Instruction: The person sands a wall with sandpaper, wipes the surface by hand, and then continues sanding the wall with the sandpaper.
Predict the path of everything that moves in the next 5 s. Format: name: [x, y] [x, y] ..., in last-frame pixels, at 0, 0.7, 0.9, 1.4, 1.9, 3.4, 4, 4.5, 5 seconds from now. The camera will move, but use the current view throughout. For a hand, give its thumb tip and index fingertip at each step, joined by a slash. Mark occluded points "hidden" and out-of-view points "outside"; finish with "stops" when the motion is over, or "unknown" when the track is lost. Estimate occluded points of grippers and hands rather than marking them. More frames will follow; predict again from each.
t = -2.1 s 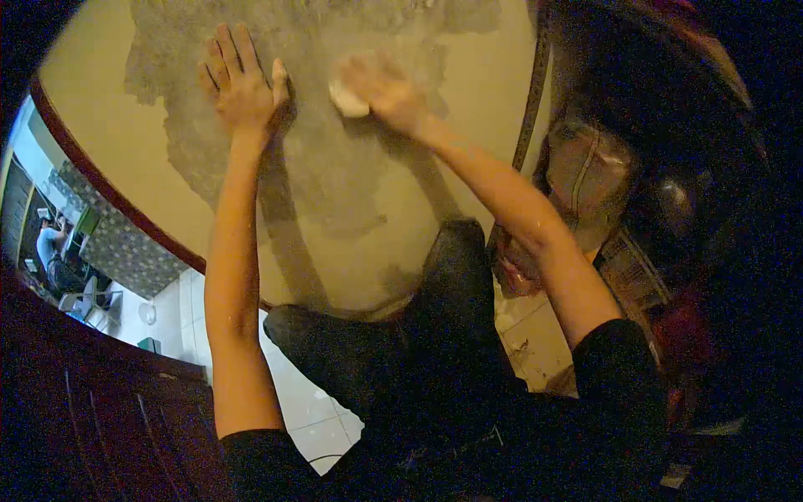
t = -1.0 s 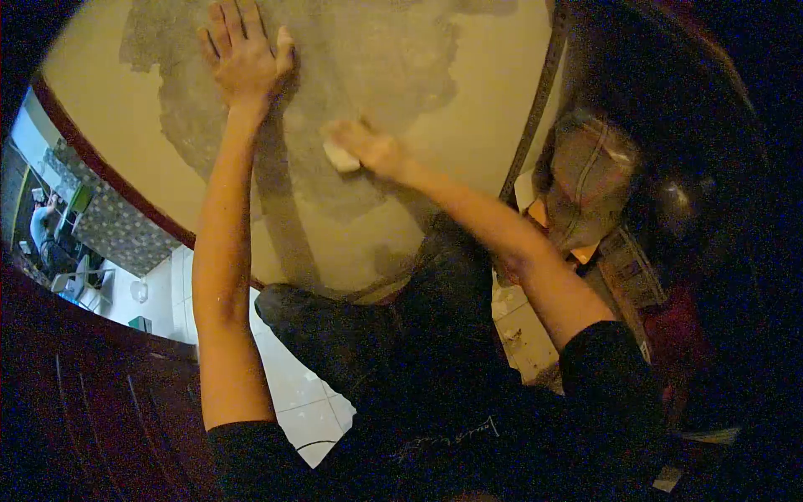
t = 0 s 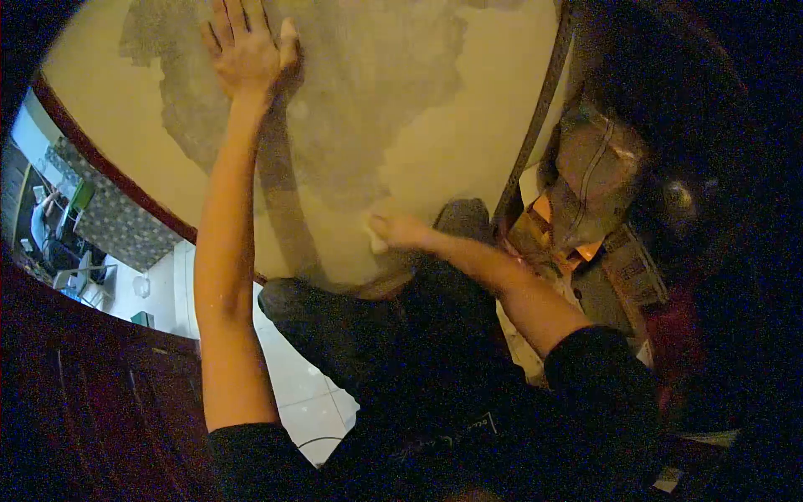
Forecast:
folded piece of sandpaper: [378, 237] [384, 233] [384, 237] [384, 236] [384, 231] [486, 103] [404, 95] outside [403, 96]
left hand: [287, 8]/outside [359, 216]/[338, 195] [362, 192]/[348, 165] [382, 103]/[380, 70] [386, 87]/[384, 55] [356, 20]/outside outside unknown
right hand: [375, 235]/[365, 222] [382, 236]/[388, 235] [383, 241]/[390, 239] [383, 245]/[387, 240] [383, 241]/[389, 241] [476, 110]/[483, 96] [417, 99]/[415, 69] outside [407, 98]/[410, 71]

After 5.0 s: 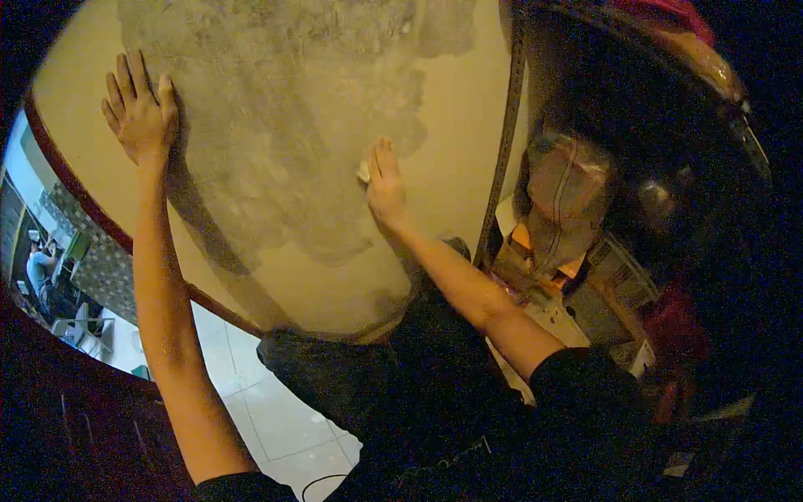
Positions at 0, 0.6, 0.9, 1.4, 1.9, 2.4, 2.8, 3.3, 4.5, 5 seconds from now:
folded piece of sandpaper: [366, 169] [384, 114] [382, 130] [388, 67] [378, 99] [396, 80] [388, 151] [335, 47] [388, 158] [384, 165]
right hand: [370, 171]/[371, 146] [389, 120]/[384, 92] [388, 136]/[391, 106] [393, 95]/[395, 61] [384, 109]/[389, 74] [397, 88]/[399, 55] [395, 155]/[394, 126] [342, 56]/[335, 20] [382, 161]/[388, 137] [374, 4]/outside

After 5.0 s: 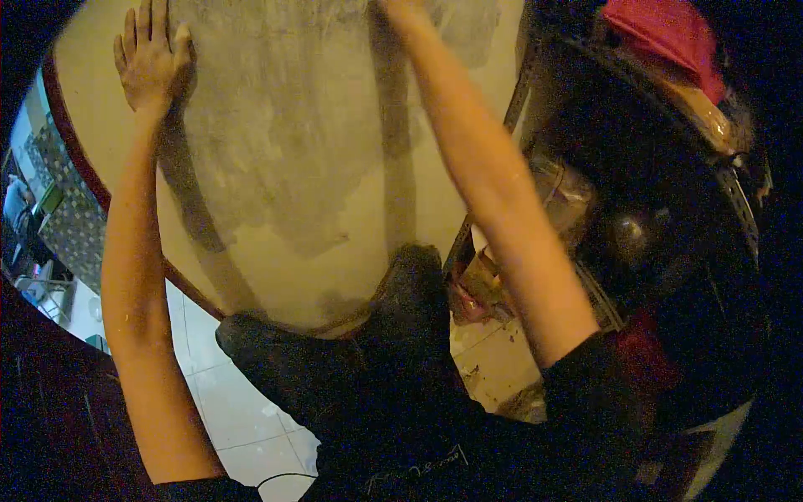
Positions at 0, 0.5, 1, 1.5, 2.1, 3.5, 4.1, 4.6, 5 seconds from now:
folded piece of sandpaper: [371, 163] [366, 170] [354, 184] [343, 198] [350, 276] [347, 282] [344, 283] [345, 277] [347, 275]
left hand: [185, 19]/outside [180, 24]/outside [200, 9]/outside [187, 17]/outside [340, 271]/[334, 265] [343, 283]/[329, 284] [335, 281]/[324, 278] [335, 274]/[329, 269] [335, 273]/[330, 269]
right hand: [396, 2]/outside [370, 173]/[376, 144] [389, 18]/outside [355, 205]/[350, 181] [349, 274]/[357, 278] [347, 270]/[356, 270] [349, 271]/[350, 275] stops

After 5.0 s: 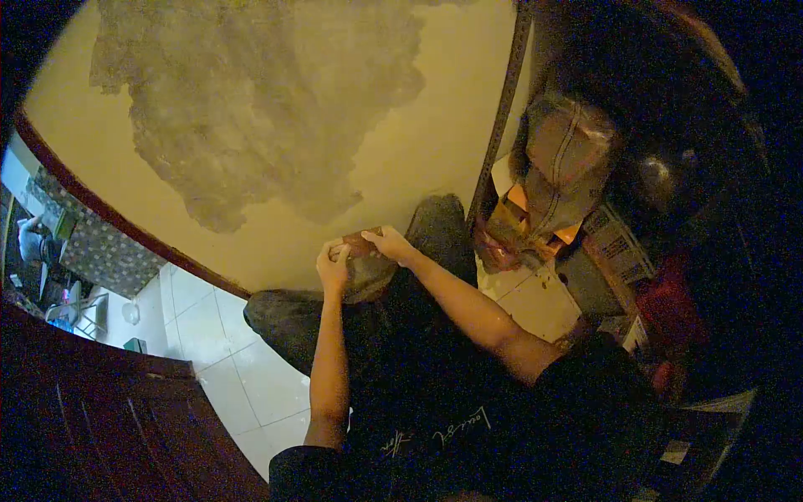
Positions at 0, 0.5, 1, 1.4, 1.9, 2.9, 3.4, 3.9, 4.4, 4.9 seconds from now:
folded piece of sandpaper: [360, 243] [360, 242] [360, 242] [360, 243] [362, 245] [362, 241] [361, 243] [362, 243] [361, 244] [305, 231]
left hand: [346, 245]/[341, 241] [346, 244]/[343, 240] [345, 244]/[341, 239] [344, 244]/[343, 239] [346, 244]/[343, 238] [275, 221]/[237, 208] [279, 222]/[237, 208] [280, 221]/[246, 202] [288, 227]/[251, 209] [309, 254]/[278, 235]
right hand: [363, 234]/[362, 240] [362, 232]/[361, 238] [364, 234]/[363, 237] [364, 235]/[367, 238] [358, 243]/[358, 246] [362, 239]/[365, 242] [360, 239]/[369, 246] [360, 243]/[365, 242] [360, 241]/[366, 242] [316, 244]/[302, 230]

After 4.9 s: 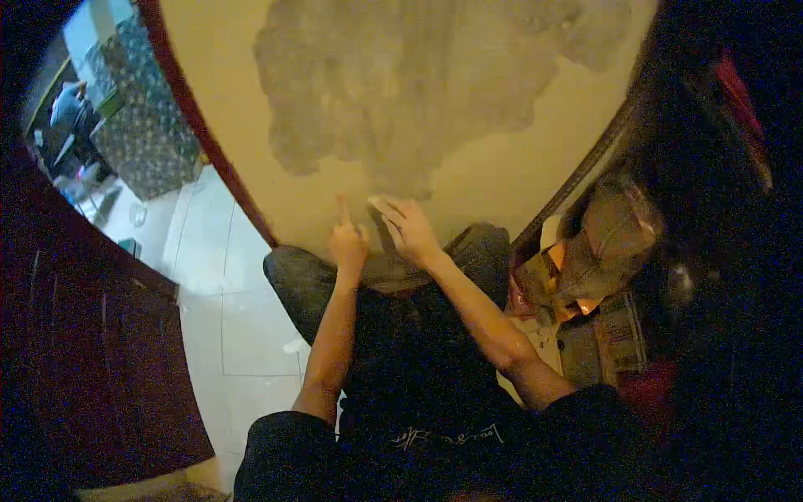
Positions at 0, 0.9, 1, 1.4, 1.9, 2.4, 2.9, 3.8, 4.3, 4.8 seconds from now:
folded piece of sandpaper: [379, 205] [318, 153] [324, 159] [332, 187] [345, 206] [378, 232] [390, 234] [387, 237] [390, 239] [379, 228]
left hand: [362, 228]/[341, 198] [369, 233]/[348, 219] [369, 236]/[349, 222] [365, 241]/[347, 217] [371, 239]/[345, 212] [375, 232]/[368, 214] [388, 235]/[382, 232] [376, 221]/[382, 227] [376, 220]/[402, 234] [379, 219]/[381, 217]
right hand: [384, 220]/[376, 202] [330, 173]/[314, 150] [332, 173]/[318, 152] [341, 199]/[327, 176] [349, 215]/[339, 195] [388, 240]/[378, 226] [392, 237]/[395, 231] [393, 234]/[390, 237] [388, 239]/[380, 238] [389, 240]/[383, 247]

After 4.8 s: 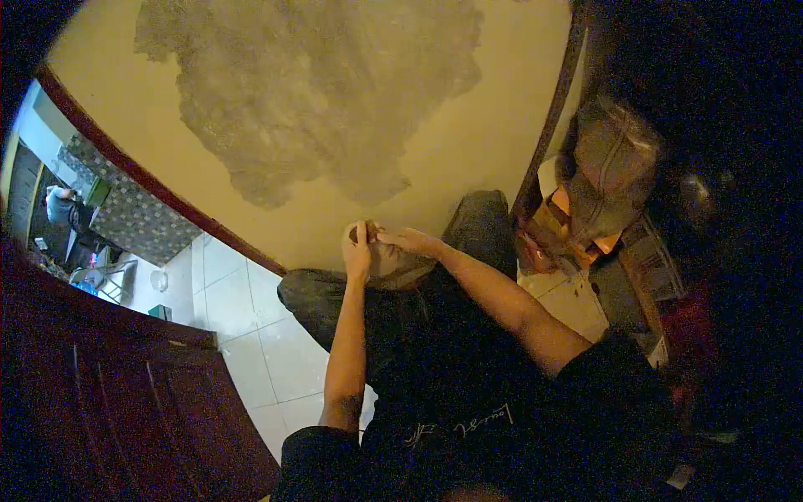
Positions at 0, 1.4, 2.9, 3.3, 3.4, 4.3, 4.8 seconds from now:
folded piece of sandpaper: [366, 231] [319, 208] [276, 172] [323, 216] [302, 198] [366, 217] [391, 240]
left hand: [363, 222]/[366, 220] [324, 211]/[313, 199] [296, 177]/[278, 164] [330, 224]/[316, 210] [318, 211]/[299, 199] [371, 225]/[366, 213] [382, 233]/[384, 234]
right hand: [379, 239]/[378, 246] [378, 239]/[384, 255] [380, 251]/[389, 259] [378, 249]/[387, 258] [377, 249]/[386, 256] [389, 231]/[396, 231] [392, 226]/[390, 229]

